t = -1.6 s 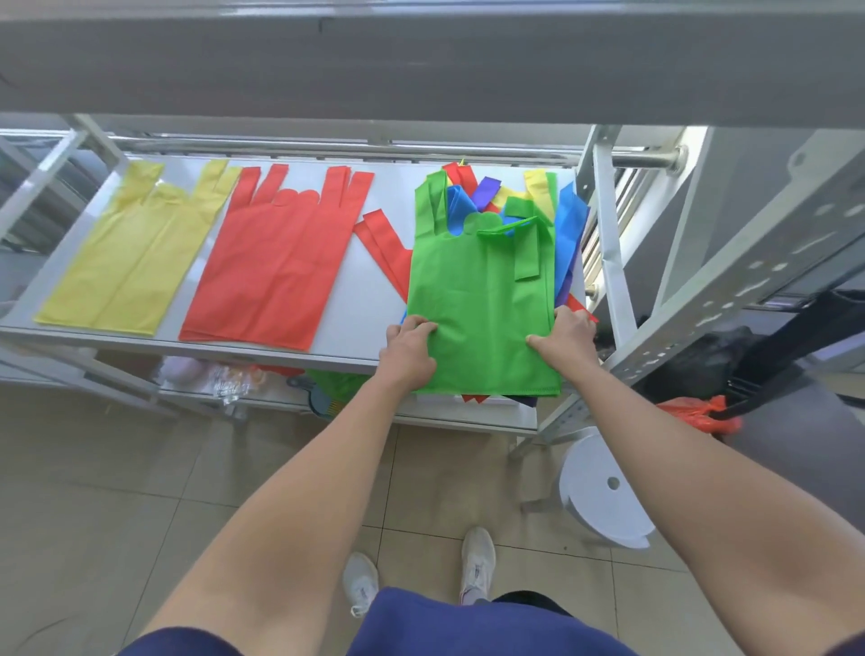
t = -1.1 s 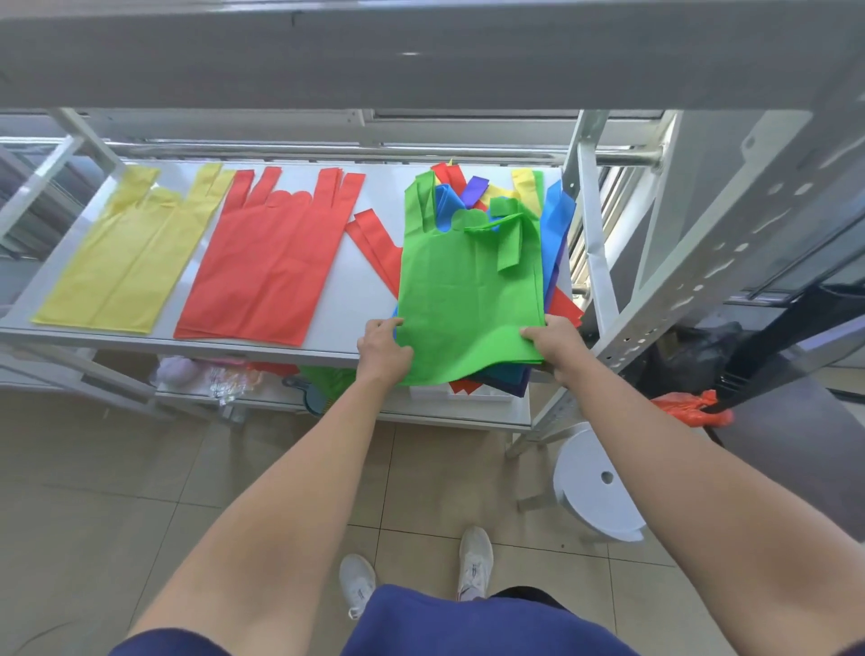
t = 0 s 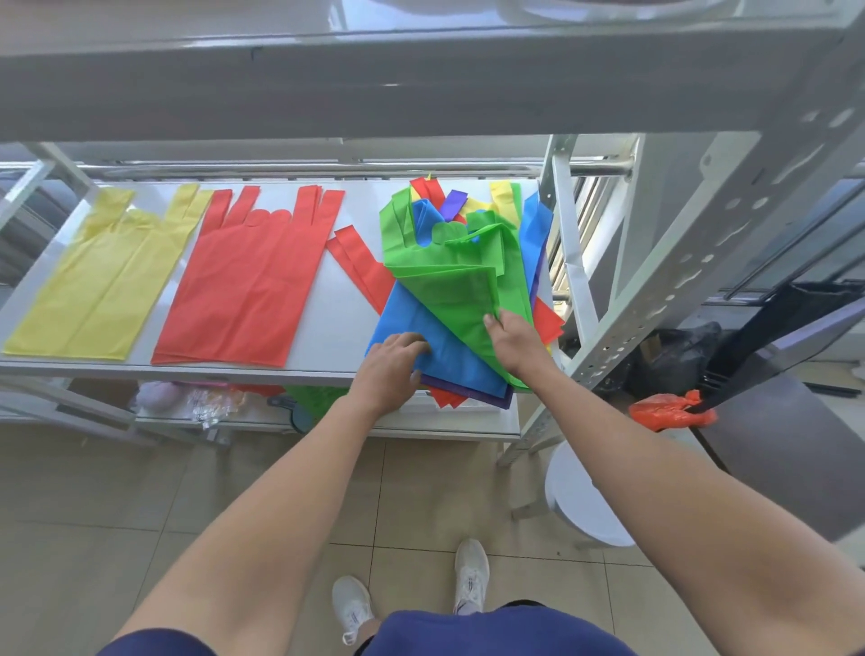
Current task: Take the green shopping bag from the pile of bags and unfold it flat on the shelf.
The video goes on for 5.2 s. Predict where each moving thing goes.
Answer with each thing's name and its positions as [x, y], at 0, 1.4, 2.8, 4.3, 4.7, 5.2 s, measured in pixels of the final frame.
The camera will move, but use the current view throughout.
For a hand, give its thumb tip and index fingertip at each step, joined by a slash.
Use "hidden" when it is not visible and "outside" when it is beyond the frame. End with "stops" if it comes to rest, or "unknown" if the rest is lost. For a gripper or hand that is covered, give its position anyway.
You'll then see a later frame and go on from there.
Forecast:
blue shopping bag: [435, 341] [416, 322] [335, 355] outside outside outside
left hand: [413, 373]/[427, 352] [413, 312]/[405, 308] [200, 345]/[232, 345] outside outside outside
right hand: [488, 313]/[487, 334] [487, 356]/[467, 331] [332, 308]/[319, 292] outside outside outside

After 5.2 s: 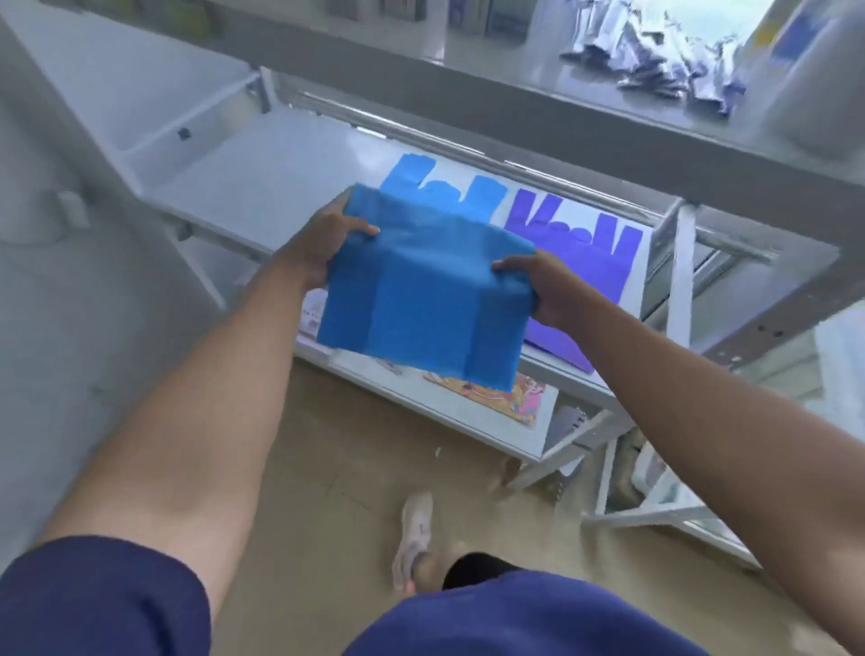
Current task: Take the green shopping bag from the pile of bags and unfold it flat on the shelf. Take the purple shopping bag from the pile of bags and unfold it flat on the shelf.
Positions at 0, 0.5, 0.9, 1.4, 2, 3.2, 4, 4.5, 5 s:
blue shopping bag: [430, 291] [403, 172] [410, 234] [417, 230] stops
left hand: [377, 237]/[384, 213] [357, 143]/[368, 135] [361, 212]/[369, 187] [385, 235]/[406, 204] [819, 523]/outside outside outside outside outside
right hand: [494, 270]/[487, 255] [450, 167]/[451, 150] [446, 238]/[452, 226] [461, 249]/[495, 214] outside outside outside outside outside

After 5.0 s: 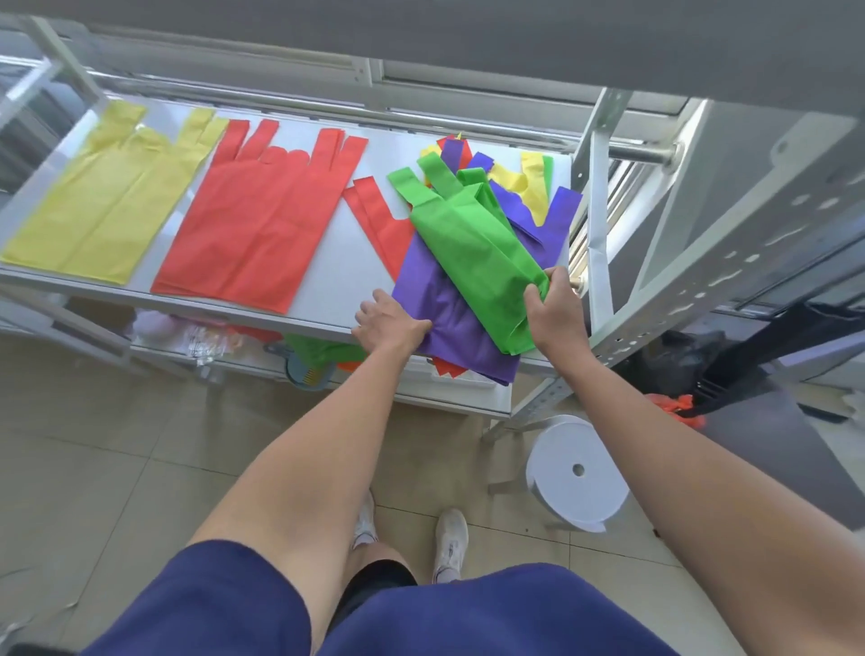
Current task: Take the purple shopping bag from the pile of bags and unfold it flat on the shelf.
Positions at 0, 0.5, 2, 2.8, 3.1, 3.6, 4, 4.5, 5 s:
green shopping bag bunch: [480, 254] [473, 226] [449, 261] stops
purple shopping bag: [446, 300] [478, 301] outside outside outside outside outside outside outside
left hand: [429, 322]/[380, 304] [444, 270]/[438, 269] outside outside outside outside outside outside outside
right hand: [534, 286]/[538, 285] [511, 260]/[516, 246] outside outside outside outside outside outside outside

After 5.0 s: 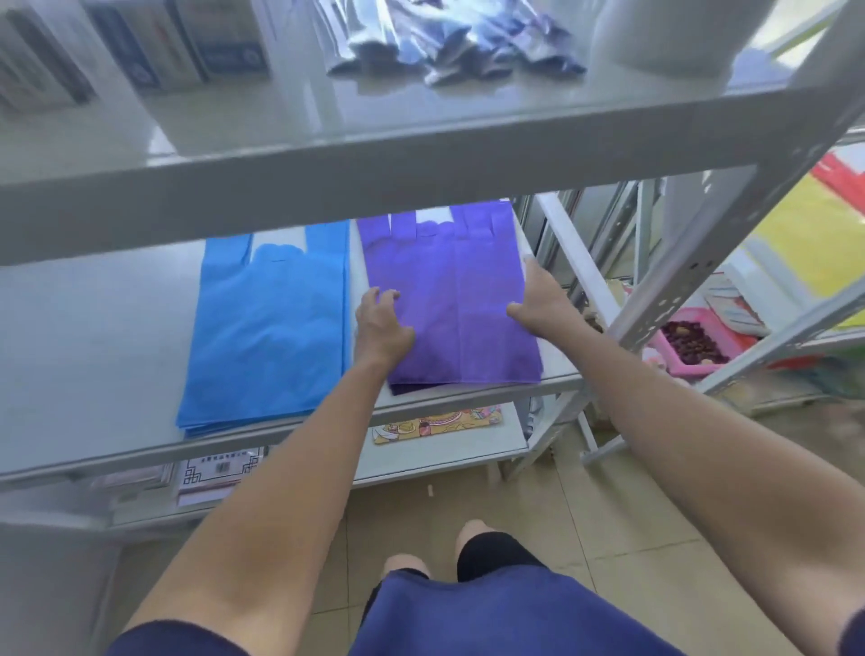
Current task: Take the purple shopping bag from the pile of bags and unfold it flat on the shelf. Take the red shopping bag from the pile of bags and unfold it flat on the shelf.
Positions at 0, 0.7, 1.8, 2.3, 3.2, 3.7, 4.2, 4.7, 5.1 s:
purple shopping bag: [457, 300] [709, 215] stops
left hand: [401, 332]/[395, 299] [848, 450]/outside outside outside outside outside outside outside outside
right hand: [512, 306]/[526, 266] outside outside outside outside outside outside outside outside

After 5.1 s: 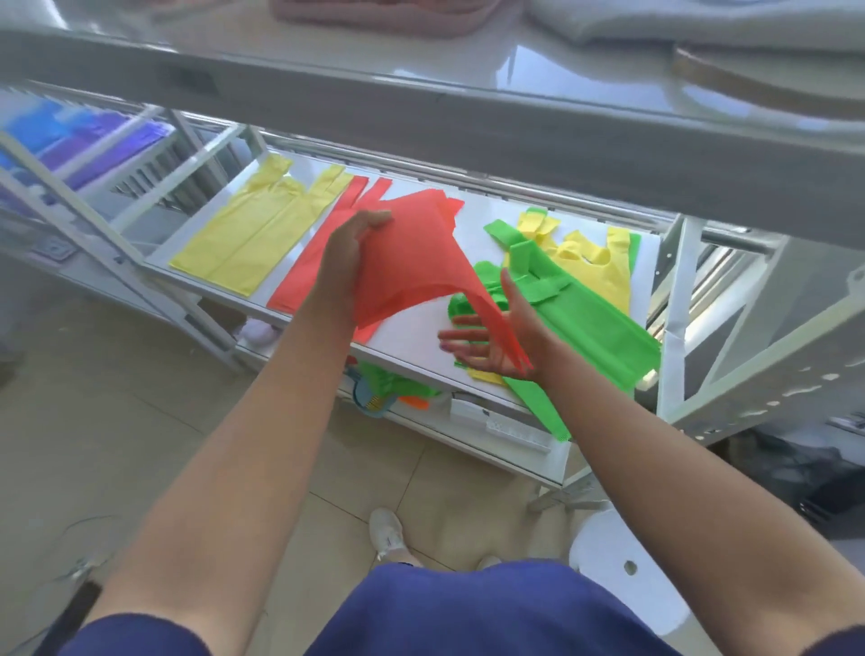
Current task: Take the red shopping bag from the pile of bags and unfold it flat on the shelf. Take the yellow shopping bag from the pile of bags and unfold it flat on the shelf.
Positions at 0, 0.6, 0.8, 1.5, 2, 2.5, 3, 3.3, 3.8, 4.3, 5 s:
green shopping bag bunch: [574, 318] [574, 318] [574, 318] [574, 318] [574, 318] [574, 318] [560, 322] [554, 330] [559, 326] [560, 315] [559, 316]
red shopping bag: [412, 257] [359, 309] [352, 245] [383, 270] [372, 267] stops
yellow shopping bag: [595, 268] [595, 268] [595, 268] [595, 268] [595, 268] [595, 268] [595, 268] [595, 268] [595, 268] [512, 354] [509, 360]
left hand: [397, 217]/[402, 214] [287, 272]/[294, 274] [274, 206]/[286, 200] [332, 262]/[323, 262] [341, 264]/[336, 241] [420, 340]/[426, 325] [458, 360]/[467, 352] [489, 360]/[469, 342] [481, 369]/[470, 348] [479, 336]/[482, 339] [474, 327]/[464, 342]
right hand: [492, 274]/[454, 326] [395, 284]/[389, 271] [385, 220]/[379, 207] [414, 280]/[422, 275] [424, 288]/[434, 265] [513, 363]/[527, 346] [521, 374]/[527, 360] [538, 356]/[542, 355] [509, 378]/[528, 358] [535, 345]/[545, 352] [540, 343]/[557, 357]

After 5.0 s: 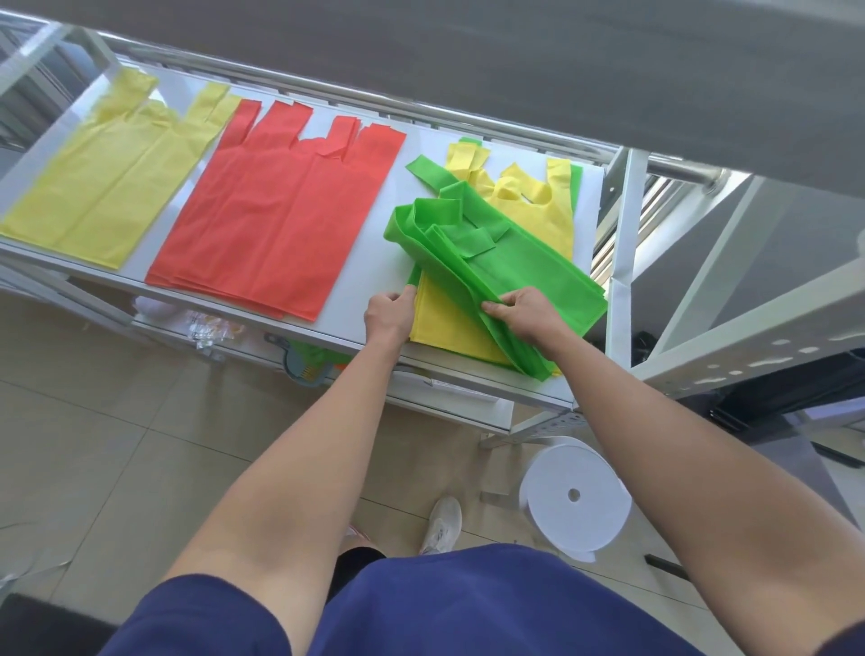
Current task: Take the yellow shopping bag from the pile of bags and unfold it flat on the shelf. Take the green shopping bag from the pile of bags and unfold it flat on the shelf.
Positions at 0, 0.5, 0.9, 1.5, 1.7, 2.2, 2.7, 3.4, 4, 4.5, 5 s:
green shopping bag bunch: [503, 268] [478, 213] [431, 282] [447, 280] [447, 280] [447, 280] [447, 280] [447, 280] [447, 280] [447, 280] [449, 288]
yellow shopping bag: [453, 318] [468, 264] [296, 242] [225, 251] [195, 331] [87, 299] [45, 170] [128, 186] [106, 176] stops
left hand: [409, 290]/[399, 309] [446, 253]/[449, 251] [247, 235]/[261, 223] [109, 296]/[133, 258] [49, 361]/[95, 317] outside outside [32, 191]/[35, 160] [80, 203]/[90, 172] [291, 296]/[301, 289] [390, 321]/[382, 315]
right hand: [484, 304]/[503, 320] [540, 258]/[513, 227] [484, 338]/[468, 314] [293, 280]/[269, 292] [233, 304]/[235, 296] [48, 253]/[62, 253] [26, 141]/[31, 113] [149, 191]/[165, 165] [171, 237]/[182, 202] [412, 327]/[440, 293] [477, 284]/[485, 301]

